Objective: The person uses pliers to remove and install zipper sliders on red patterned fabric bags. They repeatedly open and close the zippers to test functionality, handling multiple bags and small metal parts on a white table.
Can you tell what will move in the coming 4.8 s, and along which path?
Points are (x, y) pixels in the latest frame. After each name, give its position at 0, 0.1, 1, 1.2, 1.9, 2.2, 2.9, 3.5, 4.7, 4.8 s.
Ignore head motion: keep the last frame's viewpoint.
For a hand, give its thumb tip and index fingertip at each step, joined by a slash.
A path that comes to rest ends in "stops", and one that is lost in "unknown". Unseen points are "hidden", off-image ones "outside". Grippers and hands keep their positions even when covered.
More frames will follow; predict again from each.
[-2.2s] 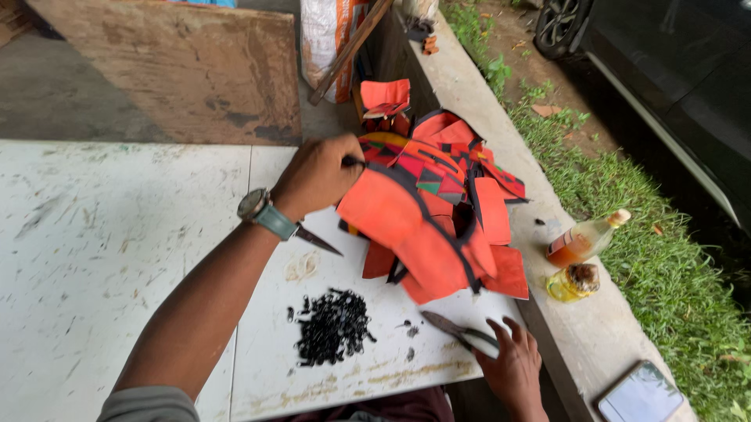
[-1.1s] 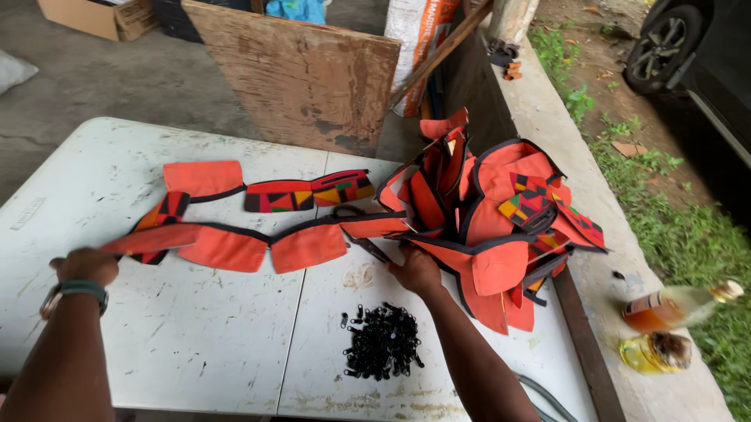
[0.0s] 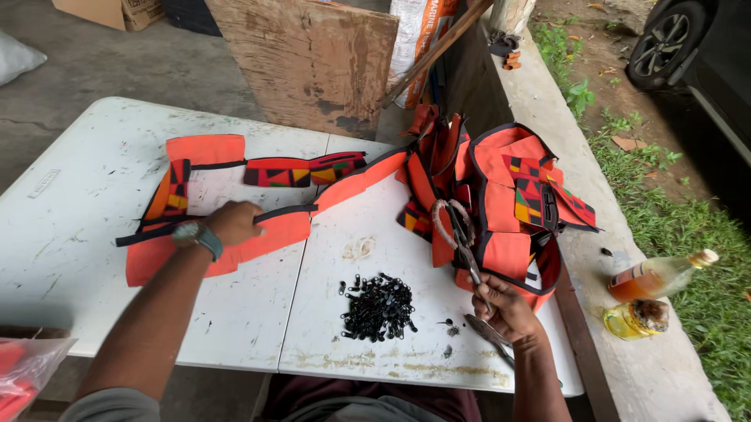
large scissors with cloth-wrapped handles: (464, 249) (468, 262) (420, 369) (389, 330) (375, 329) (325, 345) (295, 327) (324, 296) (365, 289) (356, 275)
long chain of red patterned fabric bag panels: (329, 197) (332, 193) (324, 196) (324, 196) (318, 224) (300, 231) (301, 230) (313, 223) (346, 206) (331, 205)
left hand: (264, 234)/(263, 221) (264, 235)/(258, 208) (406, 367)/(418, 357) (366, 297)/(378, 258) (259, 269)/(260, 262) (247, 280)/(258, 265) (239, 266)/(238, 253) (299, 272)/(309, 264) (305, 244)/(309, 238) (305, 251)/(308, 249)
right hand: (481, 286)/(468, 282) (483, 305)/(471, 299) (413, 330)/(393, 325) (378, 318)/(362, 320) (404, 333)/(392, 357) (354, 360)/(349, 391) (317, 330)/(313, 365) (350, 322)/(355, 335) (370, 304)/(378, 326) (390, 276)/(366, 306)

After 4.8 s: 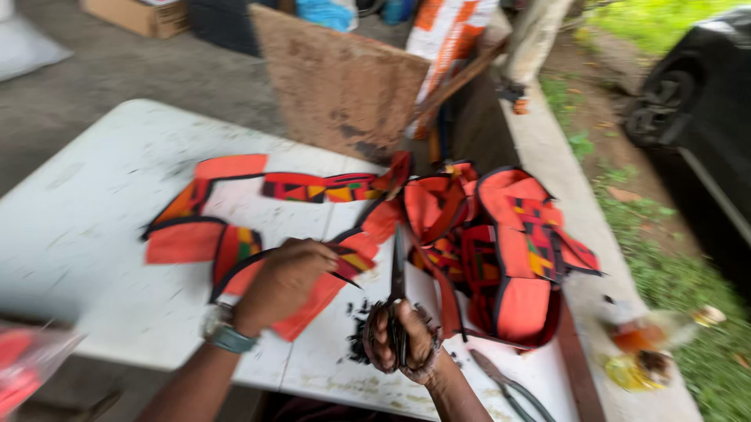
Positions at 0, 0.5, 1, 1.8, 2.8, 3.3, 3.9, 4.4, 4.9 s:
large scissors with cloth-wrapped handles: (398, 299) (380, 300) (336, 349) (294, 300) (338, 328) (356, 332) (395, 338) (404, 332) (399, 323)
long chain of red patterned fabric bag panels: (370, 229) (348, 256) (348, 262) (343, 259) (334, 254) (333, 262) (342, 252) (360, 252) (387, 251)
single red patterned zipper pouch: hidden (327, 314) (217, 296) (198, 287) (224, 295) (273, 322) (311, 351) (323, 344) (333, 347)
left hand: (326, 269)/(330, 267) (221, 307)/(237, 317) (241, 283)/(259, 272) (224, 269)/(249, 243) (251, 277)/(260, 256) (291, 303)/(303, 277) (332, 325)/(341, 299) (343, 315)/(354, 293) (349, 324)/(365, 298)
right hand: (407, 300)/(380, 328) (346, 342)/(336, 338) (335, 353)/(326, 382) (299, 297)/(291, 331) (340, 335)/(344, 370) (350, 348)/(375, 338) (393, 352)/(413, 336) (400, 346)/(418, 329) (404, 336)/(423, 316)

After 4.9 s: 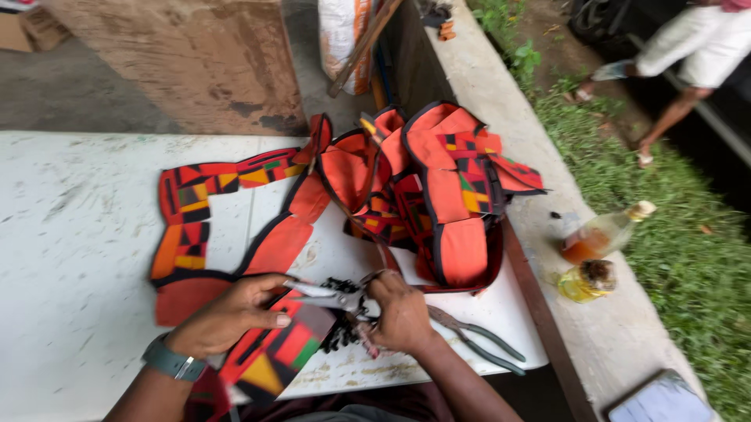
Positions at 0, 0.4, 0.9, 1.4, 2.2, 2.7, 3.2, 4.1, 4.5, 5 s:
large scissors with cloth-wrapped handles: (350, 302) (355, 286) (369, 261) (358, 273) (434, 226) (414, 282) (339, 341) (466, 310) (380, 343) (399, 265)
long chain of red patterned fabric bag panels: (285, 240) (280, 235) (289, 230) (308, 212) (346, 182) (343, 174) (307, 201) (300, 217) (293, 227) (306, 206)
single red patterned zipper pouch: (276, 349) (284, 336) (263, 303) (268, 292) (340, 231) (312, 202) (236, 261) (219, 340) (335, 317) (343, 275)
left hand: (288, 320)/(305, 287) (286, 315)/(304, 272) (259, 269)/(268, 258) (259, 265)/(250, 259) (329, 238)/(343, 228) (300, 223)/(305, 206) (231, 227)/(246, 229) (199, 341)/(210, 317) (293, 328)/(288, 323) (320, 289)/(320, 293)
right hand: (358, 314)/(374, 288) (366, 304)/(375, 277) (377, 280)/(391, 252) (343, 299)/(355, 278) (410, 234)/(433, 230) (419, 305)/(432, 282) (321, 375)/(337, 379) (441, 326)/(454, 329) (378, 318)/(319, 323) (368, 288)/(377, 270)

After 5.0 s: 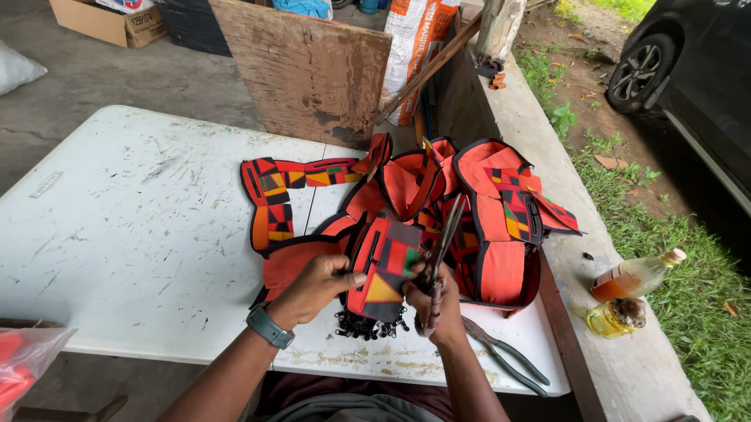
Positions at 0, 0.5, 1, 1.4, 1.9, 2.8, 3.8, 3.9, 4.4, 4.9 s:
large scissors with cloth-wrapped handles: (435, 270) (406, 303) (323, 308) (338, 297) (346, 289) (332, 266) (349, 349) (361, 357) (324, 324) (319, 316)
long chain of red patterned fabric bag panels: (364, 205) (358, 206) (350, 218) (353, 214) (358, 206) (360, 205) (358, 217) (351, 221) stops
single red patterned zipper pouch: (385, 270) (299, 242) (246, 221) (276, 266) (287, 225) (285, 208) (294, 241) (293, 242) (290, 237) (287, 237)
left hand: (365, 277)/(362, 282) (268, 235)/(290, 221) (211, 218)/(237, 203) (235, 267)/(250, 255) (263, 245)/(275, 220) (265, 225)/(270, 204) (258, 228)/(275, 233) (267, 231)/(275, 237) (270, 237)/(264, 247) (270, 245)/(264, 251)
right hand: (404, 286)/(415, 271) (417, 310)/(390, 331) (325, 314)/(310, 345) (334, 313)/(321, 317) (329, 298)/(336, 298) (317, 274)/(343, 282) (368, 350)/(337, 390) (380, 353)/(354, 395) (325, 318)/(324, 358) (325, 308)/(320, 346)

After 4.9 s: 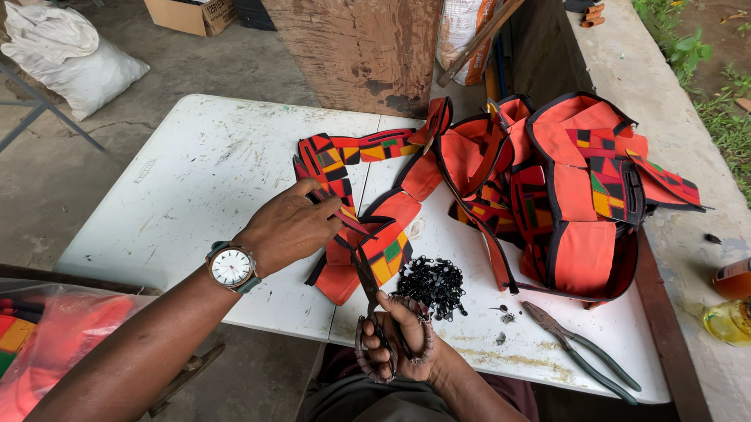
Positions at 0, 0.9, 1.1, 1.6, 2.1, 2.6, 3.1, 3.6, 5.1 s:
large scissors with cloth-wrapped handles: (374, 301) (425, 296) (422, 292) (429, 292) (430, 297) (426, 291) (423, 286) (455, 239) (487, 262)
single red patterned zipper pouch: (340, 220) (323, 203) (322, 202) (321, 200) (327, 201) (331, 203) (324, 203) (412, 260) (443, 257)
left hand: (323, 229)/(317, 235) (302, 238)/(318, 228) (305, 233)/(321, 224) (304, 231)/(318, 223) (311, 236)/(326, 224) (312, 235)/(330, 225) (313, 235)/(330, 219) (393, 263)/(391, 254) (416, 240)/(416, 230)
right hand: (380, 294)/(376, 332) (415, 315)/(444, 309) (409, 312)/(445, 311) (422, 313)/(452, 313) (413, 314)/(453, 316) (409, 311)/(449, 314) (411, 300)/(447, 306) (426, 266)/(429, 247) (442, 278)/(454, 257)

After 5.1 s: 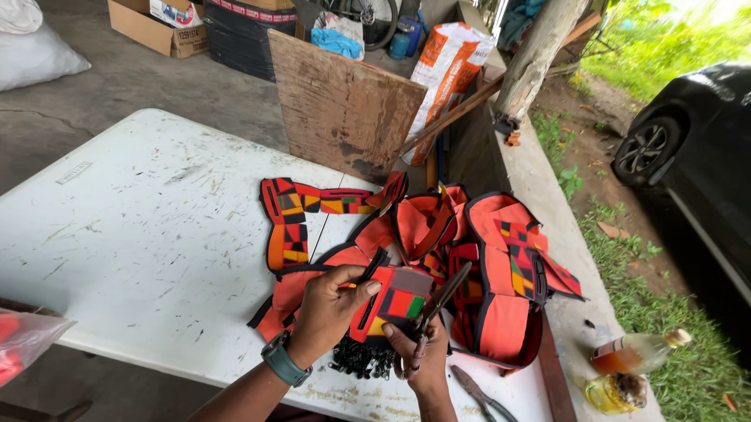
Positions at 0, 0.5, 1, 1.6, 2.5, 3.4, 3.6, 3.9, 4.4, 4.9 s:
large scissors with cloth-wrapped handles: (427, 314) (428, 308) (428, 301) (430, 329) (470, 403) (503, 364) (488, 359) (469, 346) stops
single red patterned zipper pouch: (393, 305) (387, 302) (387, 292) (399, 312) (408, 383) (279, 315) (265, 360) (272, 357) (289, 375) outside
small black zipper slider: hidden hidden hidden hidden hidden hidden hidden hidden (404, 358) (420, 372)
left hand: (375, 286)/(375, 277) (374, 276)/(368, 257) (376, 314)/(368, 265) (387, 279)/(389, 277) (451, 362)/(462, 354) (291, 307)/(283, 296) (300, 324)/(290, 301) (300, 332)/(295, 306) (283, 330)/(270, 326) (353, 401)/(359, 384)
right hand: (386, 325)/(400, 307) (388, 319)/(400, 304) (394, 327)/(399, 306) (400, 344)/(408, 327) (446, 413)/(448, 410) (499, 384)/(511, 371) (491, 381)/(498, 359) (470, 364)/(481, 347) (410, 360)/(410, 357) (418, 378)/(419, 362)

